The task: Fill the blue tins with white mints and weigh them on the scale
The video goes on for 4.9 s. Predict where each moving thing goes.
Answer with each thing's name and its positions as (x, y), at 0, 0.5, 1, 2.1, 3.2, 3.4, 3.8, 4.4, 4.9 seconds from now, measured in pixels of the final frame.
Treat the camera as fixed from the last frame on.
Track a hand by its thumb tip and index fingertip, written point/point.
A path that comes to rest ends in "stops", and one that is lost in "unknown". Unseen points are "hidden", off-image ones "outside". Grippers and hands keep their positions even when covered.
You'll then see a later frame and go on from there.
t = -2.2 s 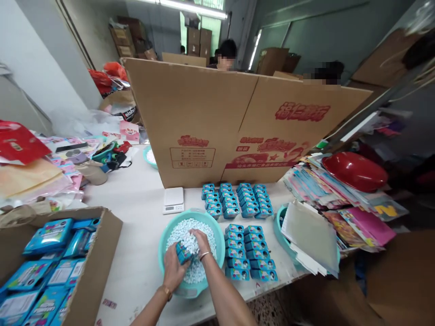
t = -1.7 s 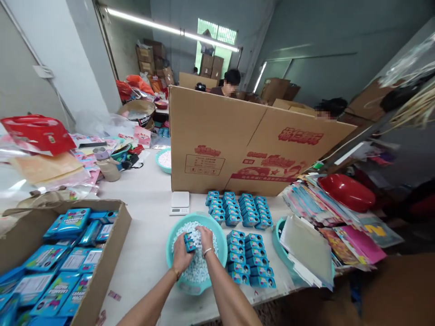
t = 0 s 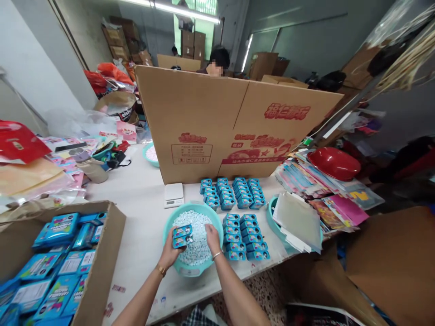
pair of blue tins: (182, 236) (180, 241) (179, 243) (185, 238) (186, 238) (201, 242) (228, 241) (208, 223) (203, 230)
teal basin of white mints: (193, 238) (193, 238) (193, 238) (193, 238) (193, 238) (193, 238) (192, 238) (166, 253) (164, 254)
left hand: (185, 246)/(178, 227) (182, 251)/(178, 231) (182, 253)/(178, 231) (182, 248)/(183, 228) (187, 246)/(185, 225) (198, 254)/(199, 228) (175, 242)/(169, 241) (139, 263)/(138, 262) (93, 282)/(75, 273)
right hand: (203, 227)/(201, 225) (191, 240)/(190, 233) (204, 228)/(204, 230) (202, 219)/(201, 220) (187, 249)/(188, 223) (203, 256)/(200, 230) (229, 250)/(230, 228) (211, 231)/(206, 217) (200, 235)/(201, 228)

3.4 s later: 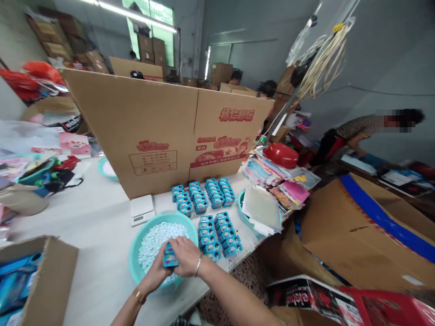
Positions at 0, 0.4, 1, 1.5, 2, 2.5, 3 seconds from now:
pair of blue tins: (171, 256) (198, 247) (180, 234) (174, 242) (160, 250) stops
teal basin of white mints: (164, 250) (164, 254) (134, 280) (131, 283) stops
left hand: (168, 271)/(169, 241) (144, 265)/(137, 266) (97, 305)/(96, 304) outside outside outside outside
right hand: (174, 270)/(169, 243) (201, 256)/(200, 233) (184, 241)/(177, 227) (171, 249)/(172, 241) outside outside outside/(4, 312)

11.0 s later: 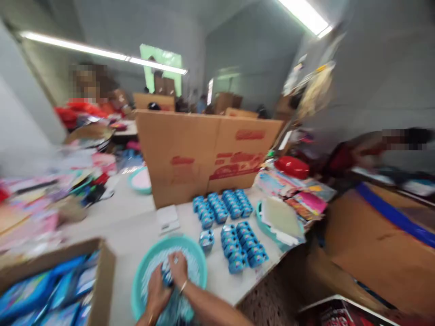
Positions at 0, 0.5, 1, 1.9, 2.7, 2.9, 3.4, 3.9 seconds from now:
blue tin: (167, 275) (162, 283) (174, 282) (167, 291) (186, 289) (180, 294) (153, 318) (168, 297)
blue tin: (169, 269) (159, 275) (172, 271) (168, 276) (185, 274) (178, 278) (147, 302) (165, 285)
left hand: (176, 274)/(171, 261) (168, 285)/(160, 266) (172, 290)/(169, 266) (171, 301)/(164, 270) (192, 302)/(182, 268) (188, 300)/(174, 275) (158, 319)/(141, 302) (166, 307)/(158, 282)
right hand: (169, 256)/(170, 261) (181, 243)/(173, 250) (178, 250)/(172, 258) (188, 246)/(181, 249) (209, 257)/(201, 256) (197, 271)/(193, 266) (172, 282)/(175, 284) (174, 265)/(174, 266)

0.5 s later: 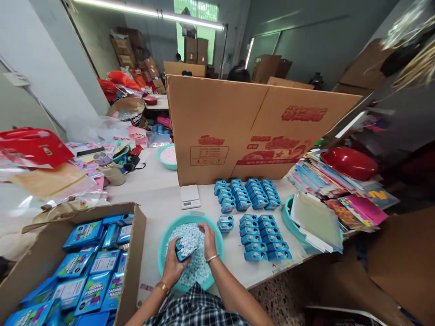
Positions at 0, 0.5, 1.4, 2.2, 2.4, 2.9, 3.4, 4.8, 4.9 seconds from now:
blue tin: (183, 253) (193, 254) (187, 262) (205, 267) (199, 269) (175, 280) (188, 265) (221, 259) (230, 259)
blue tin: (181, 245) (192, 244) (189, 250) (205, 254) (198, 255) (171, 266) (186, 254) (218, 246) (227, 247)
left hand: (188, 256)/(182, 237) (192, 260)/(190, 240) (190, 272)/(186, 243) (210, 281)/(202, 247) (206, 277)/(194, 250) (179, 283)/(165, 264) (186, 272)/(180, 251) (227, 268)/(214, 241) (234, 270)/(223, 239)
right hand: (202, 223)/(194, 227) (199, 228)/(193, 233) (209, 228)/(202, 228) (230, 245)/(221, 240) (216, 252)/(212, 246) (192, 253)/(194, 255) (195, 242)/(195, 242) (234, 267)/(220, 236) (242, 266)/(230, 232)

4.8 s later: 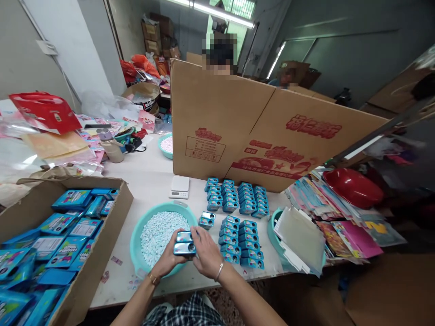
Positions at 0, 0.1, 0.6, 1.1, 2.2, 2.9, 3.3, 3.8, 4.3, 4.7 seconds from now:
blue tin: (185, 249) (193, 251) (203, 257) (204, 247) hidden hidden hidden hidden hidden hidden
blue tin: (186, 237) (194, 240) (205, 245) (204, 237) hidden hidden hidden hidden hidden hidden
blue tin: hidden hidden hidden hidden (69, 238) (18, 249) (94, 239) (166, 230) (169, 238) (143, 239)
blue tin: hidden hidden hidden hidden (91, 236) (58, 245) (160, 219) (203, 230) (197, 230) (162, 227)
left hand: (187, 259)/(184, 231) (194, 263)/(193, 232) (207, 267)/(205, 236) (182, 253)/(174, 237) (77, 241)/(75, 236) (15, 259)/(17, 230) (74, 244)/(75, 219) (165, 236)/(176, 226) (165, 239)/(170, 234) (140, 241)/(143, 237)
right hand: (196, 260)/(190, 228) (203, 261)/(201, 226) (213, 267)/(203, 236) (212, 253)/(205, 232) (76, 270)/(77, 252) (56, 251)/(55, 239) (153, 218)/(149, 215) (203, 225)/(195, 228) (203, 228)/(196, 233) (195, 234)/(196, 231)

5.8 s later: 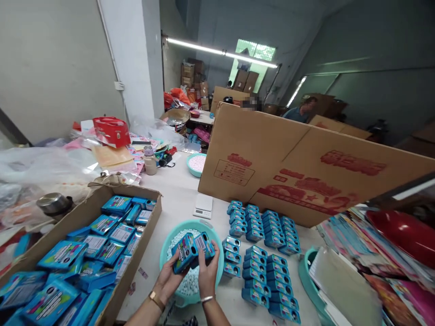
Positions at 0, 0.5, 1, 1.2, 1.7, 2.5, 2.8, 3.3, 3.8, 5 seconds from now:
blue tin: (184, 253) (186, 251) (186, 247) (197, 248) (189, 265) (133, 287) (151, 272) (183, 254) (190, 249) (191, 243)
blue tin: (203, 248) (197, 257) (218, 252) (216, 245) (197, 247) (150, 269) (166, 257) (195, 250) (199, 250) (198, 241)
left hand: (182, 250)/(185, 243) (187, 245)/(198, 243) (182, 244)/(190, 239) (191, 245)/(194, 237) (192, 270)/(191, 240) (141, 278)/(138, 268) (158, 268)/(154, 257) (188, 257)/(192, 246) (192, 256)/(192, 240) (191, 249)/(191, 232)
right hand: (204, 249)/(211, 242) (201, 278)/(204, 240) (216, 247)/(225, 238) (218, 251)/(221, 239) (195, 257)/(200, 236) (187, 254)/(182, 250) (179, 252)/(178, 249) (210, 244)/(211, 243) (208, 236)/(204, 238) (199, 227)/(198, 229)

